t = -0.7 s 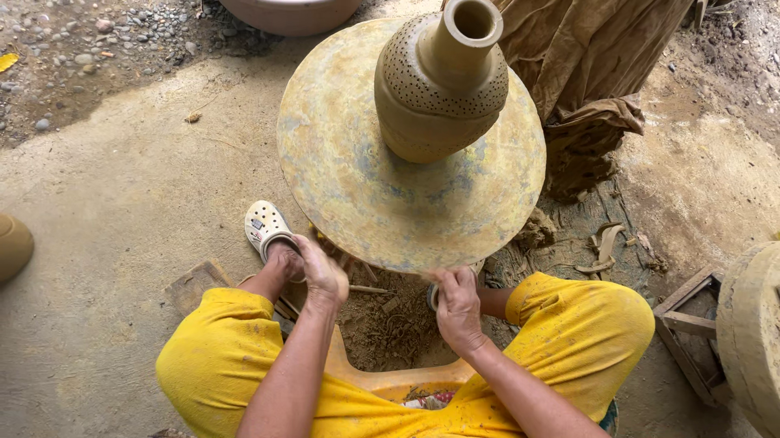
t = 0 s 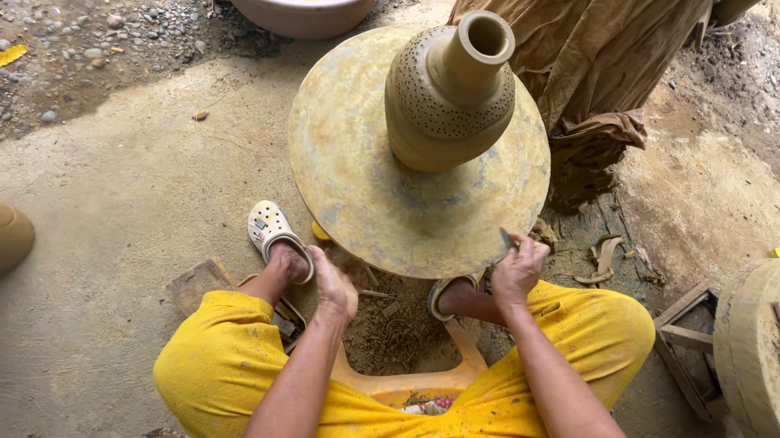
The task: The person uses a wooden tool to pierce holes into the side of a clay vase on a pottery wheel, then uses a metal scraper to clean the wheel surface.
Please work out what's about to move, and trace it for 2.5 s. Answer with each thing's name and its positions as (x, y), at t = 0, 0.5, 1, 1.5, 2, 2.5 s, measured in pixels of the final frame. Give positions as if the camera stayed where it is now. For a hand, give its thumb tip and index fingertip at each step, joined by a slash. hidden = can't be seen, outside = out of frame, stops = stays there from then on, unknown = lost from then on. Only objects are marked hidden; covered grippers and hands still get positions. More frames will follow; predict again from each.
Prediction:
small metal scraper: (507, 240) (492, 247) hidden hidden hidden hidden
left hand: (307, 248)/(322, 249) (319, 246)/(341, 245) (320, 247)/(350, 245) (320, 252)/(355, 248) (328, 257)/(361, 254) (306, 246)/(336, 238)
right hand: (506, 240)/(501, 234) (488, 248)/(486, 245) (464, 263)/(459, 257) (449, 278)/(435, 263) (442, 284)/(431, 275) (439, 278)/(431, 276)

